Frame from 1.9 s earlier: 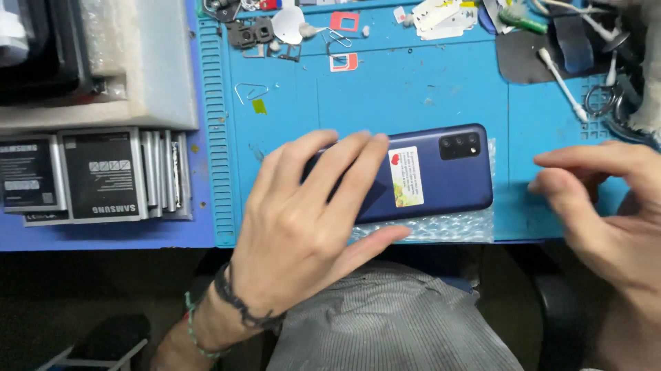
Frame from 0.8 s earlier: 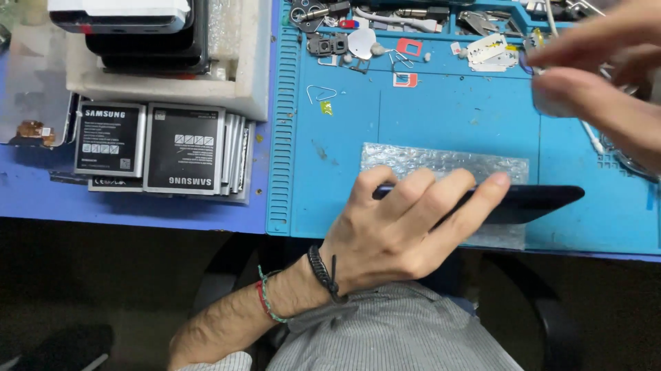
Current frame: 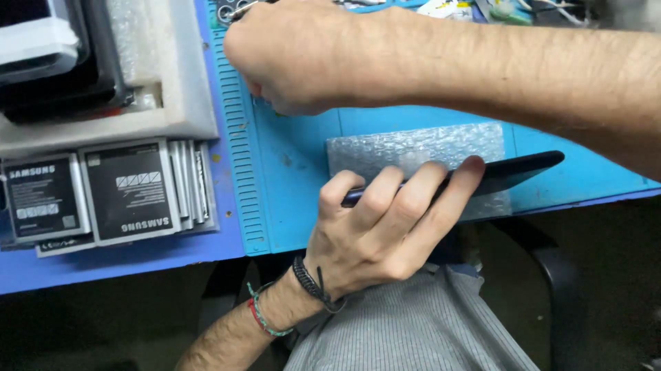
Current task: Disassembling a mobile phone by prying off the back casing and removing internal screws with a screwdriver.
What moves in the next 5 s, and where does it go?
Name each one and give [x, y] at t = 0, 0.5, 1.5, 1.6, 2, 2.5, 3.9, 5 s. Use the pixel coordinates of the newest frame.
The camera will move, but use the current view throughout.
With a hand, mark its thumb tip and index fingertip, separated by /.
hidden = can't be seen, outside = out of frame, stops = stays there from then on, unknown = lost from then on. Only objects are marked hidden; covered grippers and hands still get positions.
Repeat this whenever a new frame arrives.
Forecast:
dark blue smartphone: [454, 181] [453, 184] [451, 168] [462, 166] [477, 118] [461, 117] [449, 130] [478, 165]
wire SIM ejector pin: hidden hidden [568, 136] [570, 137] [567, 121] hidden [525, 105] hidden
left hand: [440, 192]/[474, 158] [434, 192]/[456, 197] [477, 207]/[458, 148] [492, 207]/[468, 155] [491, 113]/[470, 109] [483, 113]/[456, 105] [492, 121]/[456, 107] [404, 124]/[393, 136]
right hand: [278, 80]/[275, 91] [479, 38]/[476, 9] [559, 126]/[564, 136] [570, 125]/[584, 130] [572, 115]/[599, 114] [547, 90]/[561, 95] [526, 99]/[537, 99] [493, 138]/[489, 89]

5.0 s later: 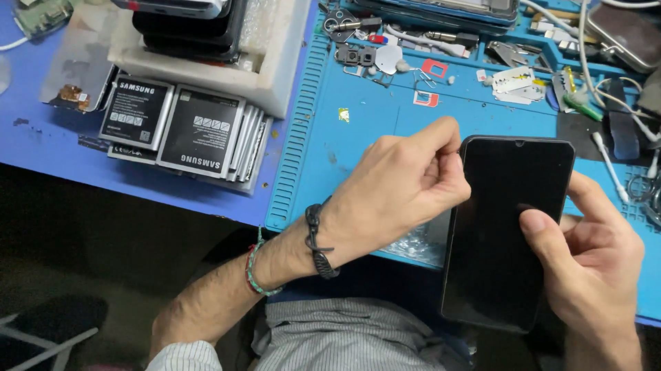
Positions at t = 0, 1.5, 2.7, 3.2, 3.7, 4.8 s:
dark blue smartphone: [506, 233] [460, 200] [477, 200] [481, 206] [468, 200] [466, 199]
metal double-ended spudger: hidden hidden hidden hidden outside [640, 283]
left hand: [452, 166]/[439, 172] [396, 189]/[401, 166] [470, 224]/[474, 175] [473, 226]/[479, 181] [450, 181]/[479, 183] [446, 184]/[480, 189]
right hand: [529, 213]/[539, 169] [513, 229]/[542, 199] unknown

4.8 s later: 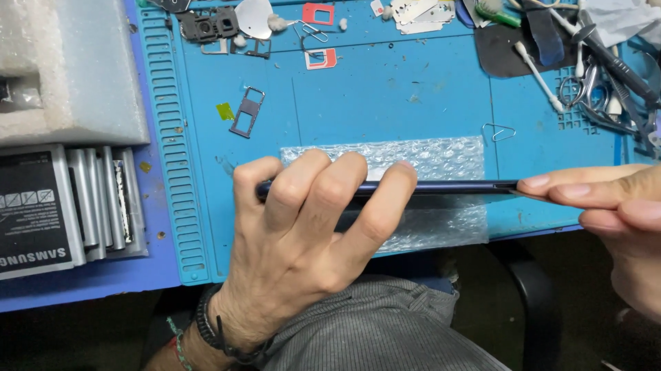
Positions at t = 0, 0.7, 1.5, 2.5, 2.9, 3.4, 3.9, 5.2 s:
dark blue smartphone: [393, 189] [395, 194] [400, 189] [414, 189] [386, 193] [345, 221] [383, 205] [392, 221]
metal double-ended spudger: [589, 201] [590, 205] [580, 210] [549, 205] [515, 213] [524, 316] [512, 238] [532, 149]
left hand: [363, 176]/[404, 170] [356, 182]/[405, 176] [364, 180]/[403, 173] [375, 178]/[397, 171] [405, 177]/[423, 159] [380, 239]/[348, 153] [340, 206]/[310, 190] [369, 210]/[331, 200]
right hand: [611, 207]/[614, 208] [593, 201]/[562, 197] [597, 229]/[559, 202] [528, 221]/[484, 183] [487, 241]/[429, 186] [437, 277]/[385, 244] [471, 248]/[446, 213] [620, 172]/[629, 148]

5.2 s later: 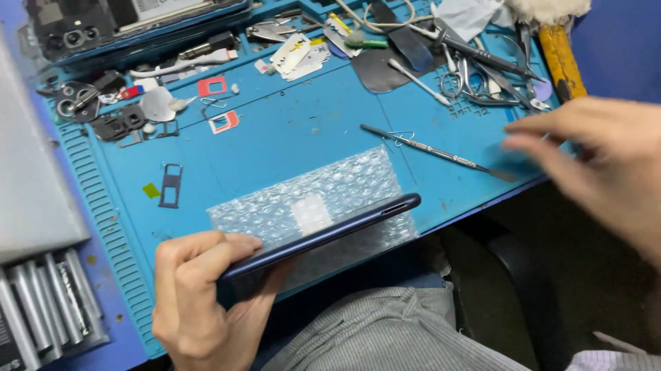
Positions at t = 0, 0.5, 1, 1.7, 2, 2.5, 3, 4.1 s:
dark blue smartphone: [308, 245] [320, 232] [300, 231] [320, 217] [312, 221] [289, 238] [297, 237] [234, 244]
purple plastic pry pick: [541, 90] hidden hidden [447, 184] [360, 208] [299, 242] [138, 346] [332, 222]
left hand: [288, 240]/[242, 244] [292, 243]/[248, 239] [279, 244]/[229, 235] [273, 246]/[230, 233] [257, 259]/[231, 237] [257, 266]/[221, 250] [241, 270]/[227, 251] [265, 253]/[206, 228]

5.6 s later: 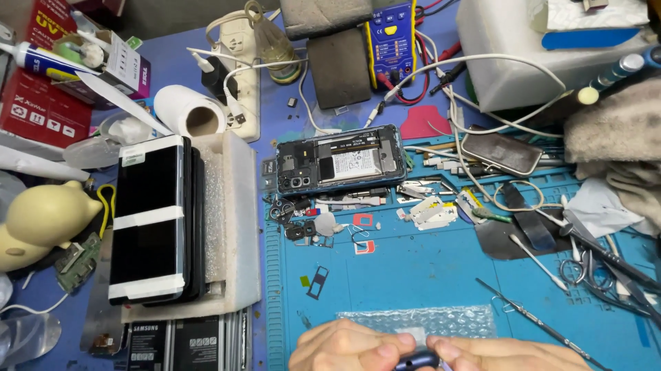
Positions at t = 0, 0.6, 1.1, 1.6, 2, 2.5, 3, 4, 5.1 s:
dark blue smartphone: [413, 361] outside outside outside [402, 370] outside outside outside outside
purple plastic pry pick: hidden outside outside [473, 360] [485, 353] outside outside outside outside
left hand: [407, 353]/[411, 342] outside/[391, 364] outside/[392, 366] outside/[396, 368] outside/[393, 365] outside outside outside outside

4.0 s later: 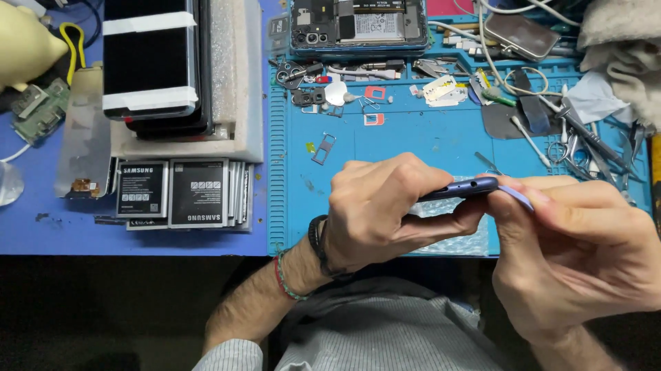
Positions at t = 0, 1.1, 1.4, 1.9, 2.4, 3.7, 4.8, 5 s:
dark blue smartphone: [449, 192] [456, 208] [459, 207] [455, 209] [443, 205] [459, 203] [427, 198] [424, 197]
purple plastic pry pick: [515, 196] [518, 221] [517, 220] [512, 228] [483, 216] [550, 218] [489, 205] [490, 205]
left hand: [481, 198]/[453, 183] [493, 212]/[453, 192] [485, 214]/[465, 191] [471, 220]/[449, 201] [471, 218]/[448, 193] [500, 206]/[499, 183] [483, 195]/[447, 198] [480, 194]/[445, 198]
right hand: [498, 187]/[533, 210] [506, 213]/[533, 226] [508, 203]/[509, 236] [498, 206]/[512, 246] [507, 252]/[491, 220] [539, 204]/[558, 226] [479, 201]/[498, 212] [478, 201]/[497, 212]

